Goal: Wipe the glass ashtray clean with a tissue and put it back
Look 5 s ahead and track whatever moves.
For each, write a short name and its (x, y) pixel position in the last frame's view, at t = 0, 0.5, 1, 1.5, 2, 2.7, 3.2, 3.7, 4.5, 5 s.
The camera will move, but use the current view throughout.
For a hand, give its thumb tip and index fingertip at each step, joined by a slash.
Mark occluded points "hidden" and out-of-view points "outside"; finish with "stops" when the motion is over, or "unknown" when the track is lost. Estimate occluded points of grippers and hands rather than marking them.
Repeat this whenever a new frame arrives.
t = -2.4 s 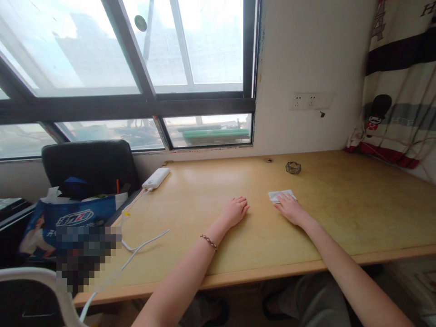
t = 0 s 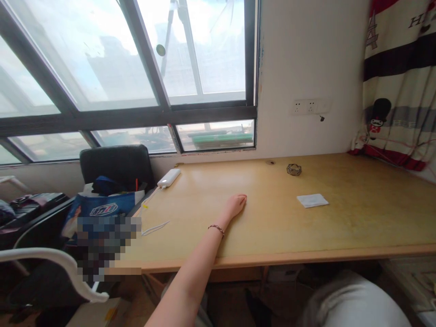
white paper tissue: (313, 201) (313, 201) (313, 201) (313, 201) (262, 192) (233, 201) (234, 200) (232, 200) stops
glass ashtray: (294, 169) (294, 169) (294, 169) (294, 169) (294, 169) (294, 169) (291, 170) (253, 169) (194, 179) (194, 179)
left hand: (245, 200)/(248, 200) (245, 199)/(248, 201) (247, 200)/(250, 201) (251, 198)/(249, 201) (251, 197)/(249, 200) (294, 181)/(298, 171) (299, 179)/(297, 172) (253, 176)/(254, 175) (195, 186)/(197, 183) (195, 185)/(196, 181)

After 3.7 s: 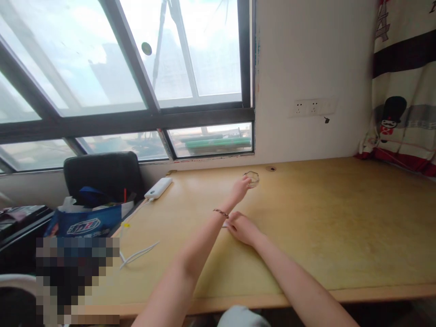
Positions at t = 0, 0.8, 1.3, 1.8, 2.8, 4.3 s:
white paper tissue: (226, 219) (221, 220) (222, 221) (233, 221) (172, 225) (174, 223)
glass ashtray: (251, 179) (184, 191) stops
left hand: (251, 188)/(252, 186) (186, 198)/(188, 195) (186, 198)/(187, 193) (232, 219)/(234, 217) (182, 232)/(187, 228) unknown

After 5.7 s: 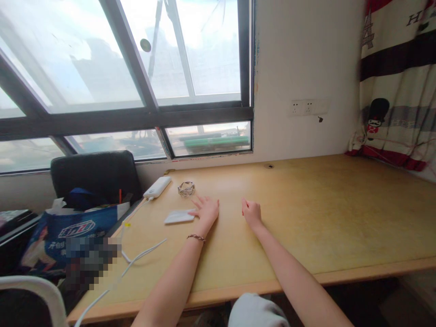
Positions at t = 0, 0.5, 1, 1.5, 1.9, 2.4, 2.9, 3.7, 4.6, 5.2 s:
white paper tissue: (180, 216) (241, 199) (241, 194) (244, 194) (242, 197) (243, 203) (244, 201) (242, 202) (251, 200) (249, 196)
glass ashtray: (186, 188) (186, 188) (186, 188) (186, 188) (186, 188) (186, 188) (186, 188) (191, 186) (248, 193) (241, 196)
left hand: (218, 199)/(209, 197) (242, 211)/(243, 200) (238, 203)/(240, 207) (241, 201)/(244, 207) (232, 199)/(236, 197) (238, 202)/(239, 199) (206, 189)/(205, 188) (195, 193)/(193, 190) (242, 201)/(238, 192) (237, 200)/(237, 203)
right hand: (244, 199)/(243, 213) (255, 198)/(252, 200) (249, 198)/(246, 199) (247, 198)/(246, 199) (254, 197)/(252, 196) (244, 200)/(245, 196) (250, 197)/(250, 199) (246, 200)/(247, 199) (254, 191)/(251, 193) (259, 190)/(253, 193)

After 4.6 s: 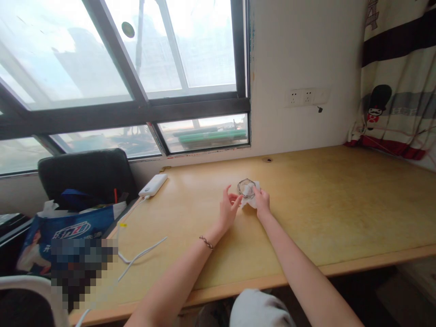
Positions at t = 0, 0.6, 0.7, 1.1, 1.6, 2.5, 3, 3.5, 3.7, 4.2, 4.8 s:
white paper tissue: (249, 196) (249, 191) (251, 193) (239, 202) (246, 199) (244, 200) (245, 200) (245, 205) stops
glass ashtray: (246, 189) (239, 192) (236, 191) (233, 190) (239, 194) (240, 194) (237, 195) (243, 194) (243, 192) (237, 197) (241, 194)
left hand: (241, 197)/(236, 188) (236, 196)/(236, 199) (235, 195)/(235, 199) (238, 196)/(236, 195) (245, 202)/(241, 198) (245, 203)/(241, 196) (239, 199)/(238, 205) (242, 199)/(242, 189) (243, 201)/(246, 191) (228, 190)/(240, 192) (239, 197)/(244, 192)
right hand: (253, 186)/(250, 188) (258, 184)/(252, 188) (261, 184)/(254, 187) (244, 191)/(242, 190) (247, 190)/(248, 195) (242, 195)/(243, 197) (245, 194)/(244, 199) unknown

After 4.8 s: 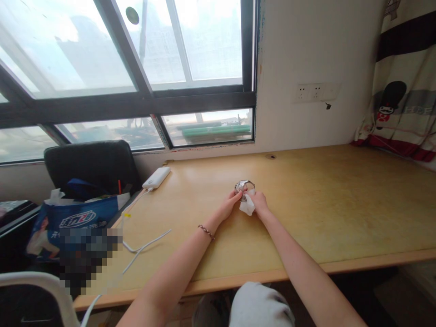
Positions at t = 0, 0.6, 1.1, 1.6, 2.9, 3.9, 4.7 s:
white paper tissue: (247, 203) (248, 203) (246, 202) (245, 202) (250, 205) (255, 187) (247, 193)
glass ashtray: (245, 189) (241, 197) (247, 187) (244, 192) (246, 196) (247, 193) (241, 188)
left hand: (242, 192)/(248, 188) (232, 185)/(244, 197) (248, 197)/(250, 189) (234, 186)/(245, 189) (242, 194)/(247, 198) (244, 195)/(246, 193) (240, 193)/(240, 191)
right hand: (246, 191)/(247, 196) (246, 192)/(246, 195) (249, 192)/(247, 196) (249, 192)/(249, 193) (247, 190)/(251, 199) (255, 187)/(253, 186) (250, 192)/(244, 190)

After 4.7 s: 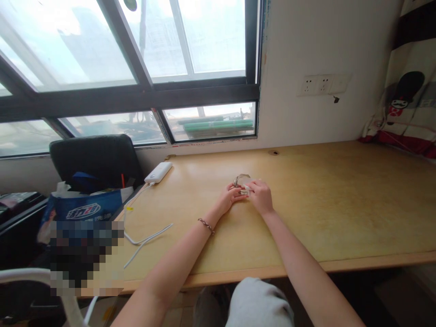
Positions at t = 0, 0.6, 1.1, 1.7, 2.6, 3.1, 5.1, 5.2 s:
white paper tissue: (248, 189) (257, 183) (249, 183) (247, 186) (247, 190) (242, 189) hidden (233, 197)
glass ashtray: (243, 183) (242, 182) (243, 184) (246, 180) (246, 181) (248, 184) (232, 188) (235, 189)
right hand: (251, 188)/(245, 186) (235, 192)/(240, 187) (242, 189)/(238, 190) (252, 179)/(244, 177) (258, 180)/(249, 179) (254, 179)/(248, 183) (235, 193)/(235, 190) (243, 184)/(239, 187)

